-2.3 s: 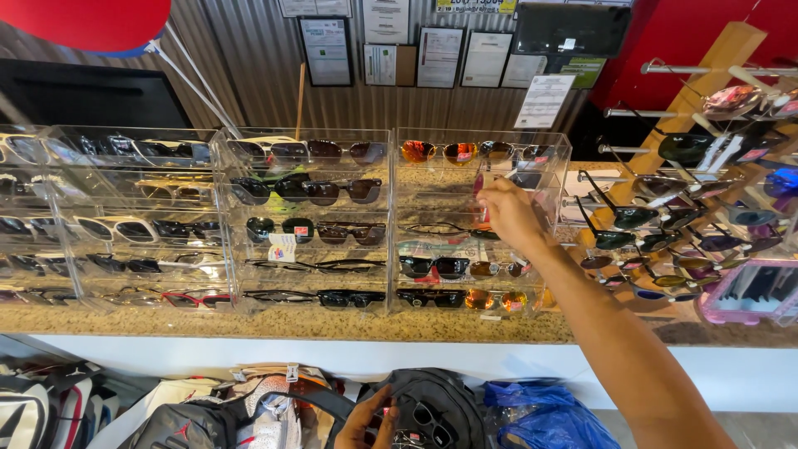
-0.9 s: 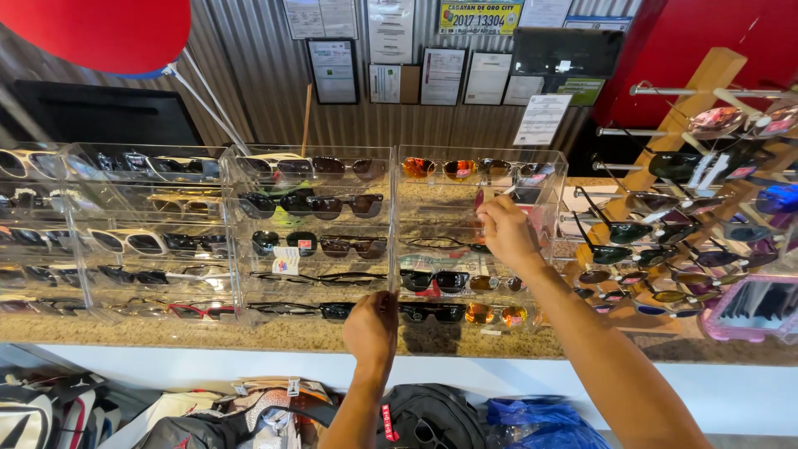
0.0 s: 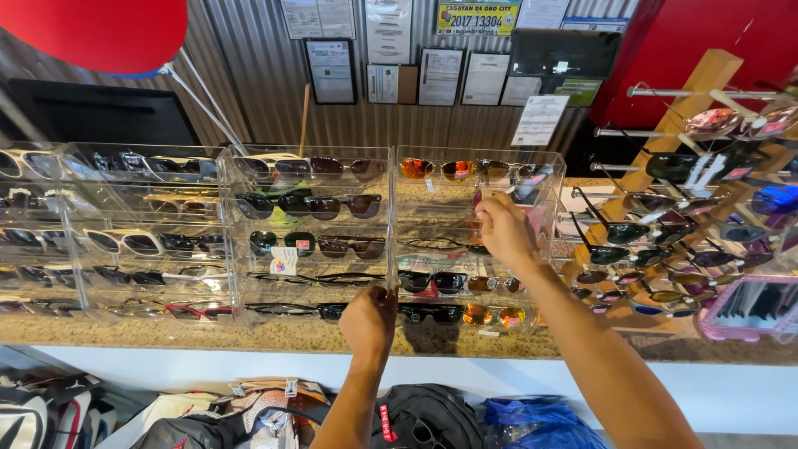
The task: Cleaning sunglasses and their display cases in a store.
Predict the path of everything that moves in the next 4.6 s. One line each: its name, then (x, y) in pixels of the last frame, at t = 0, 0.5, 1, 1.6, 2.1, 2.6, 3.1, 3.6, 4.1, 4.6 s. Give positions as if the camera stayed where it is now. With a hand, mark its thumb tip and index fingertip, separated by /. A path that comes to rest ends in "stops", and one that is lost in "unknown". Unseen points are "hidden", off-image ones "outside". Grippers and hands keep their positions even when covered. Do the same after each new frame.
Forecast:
clear acrylic tray: hidden hidden hidden hidden hidden hidden outside outside (422, 423) outside
left hand: (393, 292)/(385, 300) (392, 292)/(384, 303) (391, 291)/(384, 301) (393, 288)/(381, 296) (396, 287)/(382, 285) (350, 371)/(323, 319) outside outside (377, 440)/(366, 423) outside/(359, 441)
right hand: (480, 215)/(476, 213) (480, 214)/(477, 213) (482, 216)/(477, 215) (482, 215)/(477, 212) (480, 240)/(475, 240) (449, 336)/(442, 329) outside outside (438, 444)/(434, 433) (492, 448)/(490, 429)

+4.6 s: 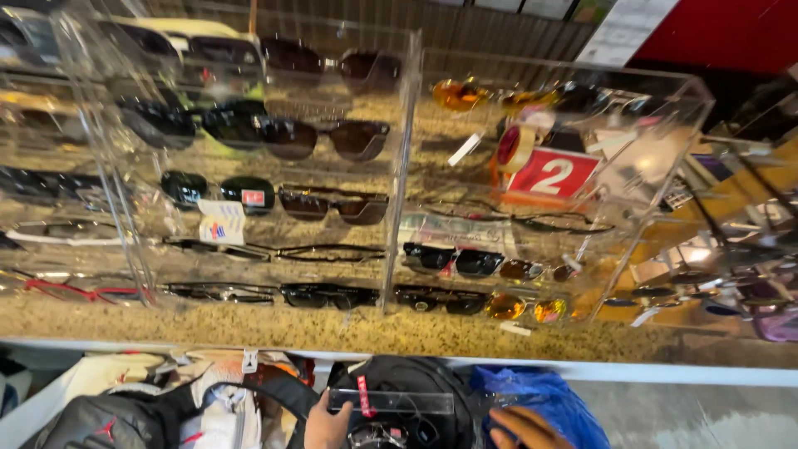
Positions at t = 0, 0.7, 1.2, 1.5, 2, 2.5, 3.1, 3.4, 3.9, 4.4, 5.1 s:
clear acrylic tray: (391, 403) (404, 423) stops
clear acrylic sunglasses display rack: (524, 206) (510, 214) (518, 214) (527, 215) (531, 215) (531, 216) (527, 217) (526, 219) (528, 219) (528, 216) (518, 219)
left hand: (347, 406)/(335, 392) (344, 366)/(334, 358) (389, 279)/(380, 269) (390, 275)/(385, 263) (391, 279)/(386, 266) (394, 275)/(384, 265) (410, 195)/(399, 164) (403, 191)/(394, 162) (402, 192)/(400, 168) (400, 189)/(401, 164) (414, 128)/(408, 62)
right hand: (496, 437)/(496, 416) (435, 113)/(451, 41) (450, 117)/(448, 67) (458, 114)/(456, 67) (469, 103)/(467, 53) (460, 110)/(458, 60) (465, 114)/(451, 72) (468, 114)/(453, 71) (468, 110)/(458, 63) (464, 102)/(455, 56) (460, 102)/(454, 58)

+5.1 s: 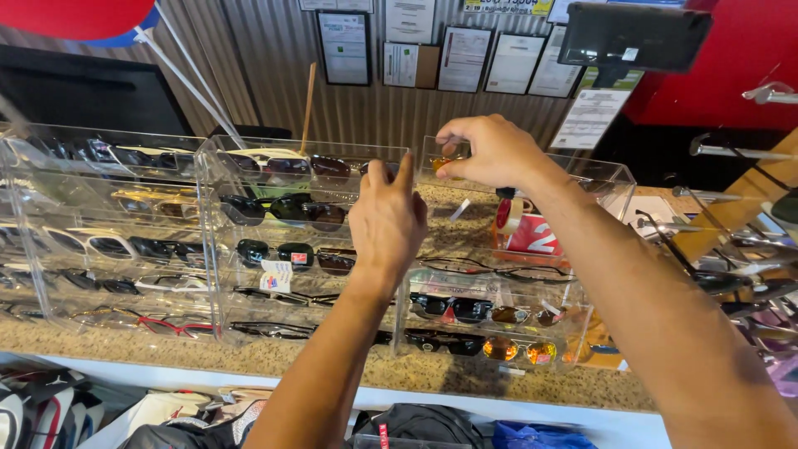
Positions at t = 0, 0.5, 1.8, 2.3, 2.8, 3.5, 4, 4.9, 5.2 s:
clear acrylic tray: (411, 444) (411, 444) (411, 444) (411, 444) (411, 444) (424, 420) outside outside outside
clear acrylic sunglasses display rack: (509, 264) (507, 266) (508, 269) (481, 259) stops
left hand: (414, 196)/(407, 155) (412, 202)/(415, 162) (405, 201)/(414, 160) (410, 199)/(414, 158) outside (413, 440)/(415, 420) outside outside outside
right hand: (444, 177)/(440, 151) (444, 177)/(441, 152) (437, 182)/(435, 163) (449, 303)/(448, 258) outside outside outside outside outside

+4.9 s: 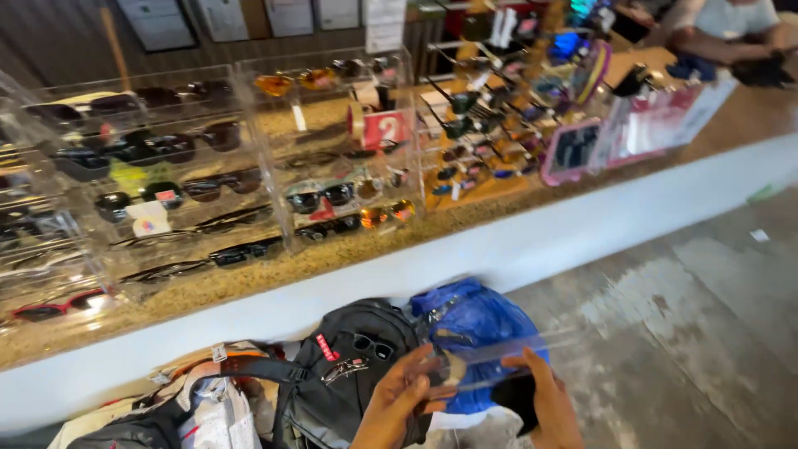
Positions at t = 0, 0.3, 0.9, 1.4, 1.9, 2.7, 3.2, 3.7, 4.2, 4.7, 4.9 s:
clear acrylic tray: (486, 365) (511, 344) (520, 348) (445, 361) (434, 366) (474, 356) (513, 363) (533, 407) (569, 380) (504, 418) (509, 422)
black cleaning cloth: (515, 399) (528, 398) (578, 363) (455, 326) (446, 336) (487, 299) outside (493, 380) (460, 413) (532, 379) (533, 385)
left hand: (424, 385)/(430, 353) (420, 352)/(435, 347) (465, 393)/(461, 378) (455, 438)/(417, 403) (384, 424)/(378, 398) (407, 418)/(403, 388) (423, 448)/(427, 422) outside (448, 435)/(462, 431) (417, 379)/(432, 393) (430, 359)/(435, 383)
right hand: (533, 357)/(507, 367) (543, 404)/(521, 369) (599, 365)/(591, 357) (467, 355)/(458, 357) (466, 327)/(466, 314) (496, 301)/(493, 296) outside (543, 389)/(509, 373) (521, 426)/(488, 407) (585, 377)/(539, 371) (596, 383)/(571, 393)

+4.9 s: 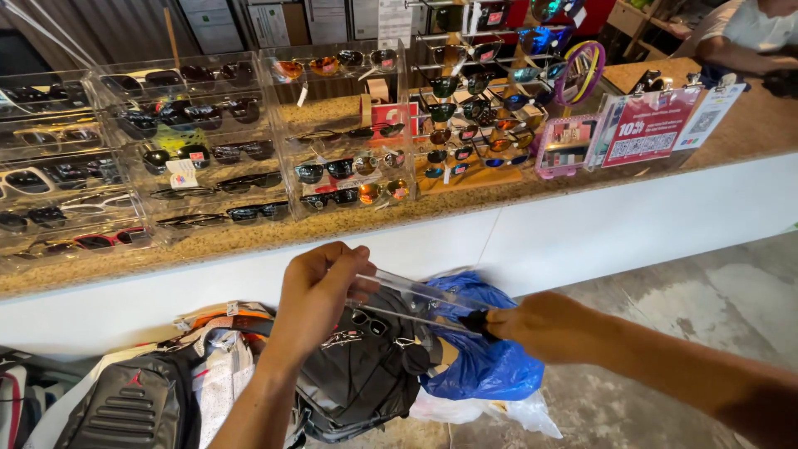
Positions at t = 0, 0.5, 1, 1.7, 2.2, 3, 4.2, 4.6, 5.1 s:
clear acrylic tray: (418, 303) (391, 257) (418, 256) (446, 246) (445, 255) (469, 268) (417, 255) (400, 246) (357, 251)
black cleaning cloth: (478, 323) (551, 278) (504, 269) (435, 256) (452, 254) (386, 299) (390, 270) (382, 266) (374, 305)
left hand: (362, 250)/(367, 274) (258, 247)/(282, 248) (272, 267)/(310, 269) (366, 291)/(385, 280) (346, 280)/(373, 275) (361, 285)/(388, 286) (315, 280)/(345, 281) (287, 278)/(317, 275) (359, 311)/(348, 290)
right hand: (531, 323)/(510, 332) (603, 289)/(570, 264) (570, 367)/(564, 365) (431, 280)/(436, 279) (458, 289)/(434, 265) (425, 323)/(391, 313) (414, 309)/(392, 286) (410, 295)/(381, 271) (394, 308)/(388, 306)

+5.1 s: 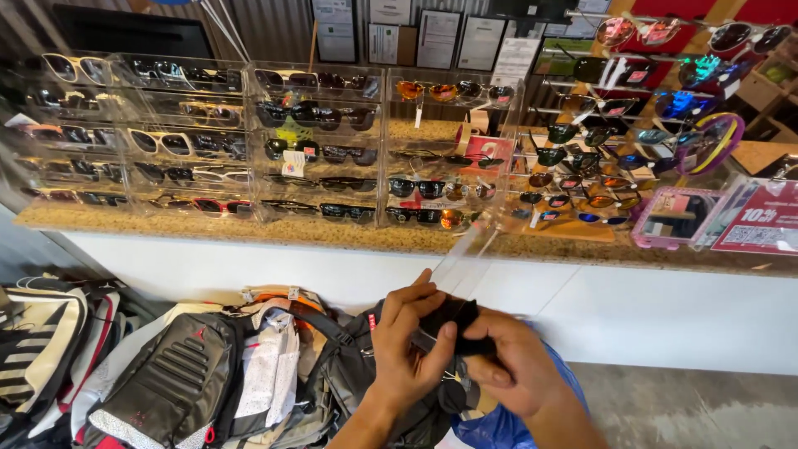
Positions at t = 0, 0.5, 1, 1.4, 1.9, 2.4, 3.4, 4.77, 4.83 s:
clear acrylic tray: (464, 268) (478, 272) (490, 316) (456, 308) (471, 313) (470, 321) (479, 278) (451, 274) (453, 272)
black cleaning cloth: (456, 324) (494, 293) (558, 240) (631, 220) (519, 240) (545, 264) (453, 304) (443, 338) (443, 336)
left hand: (453, 327)/(446, 303) (473, 368)/(463, 333) (467, 417)/(455, 384) (439, 382)/(403, 328) (441, 385)/(378, 326) (417, 383)/(370, 328) (386, 322)/(414, 319) (424, 303)/(440, 272) (423, 301)/(441, 273)
right hand: (476, 333)/(471, 329) (517, 330)/(519, 331) (584, 266)/(575, 245) (603, 249)/(622, 209) (517, 286)/(510, 252) (562, 271)/(550, 244) (456, 354)/(453, 329) (437, 391)/(429, 350) (445, 382)/(427, 350)

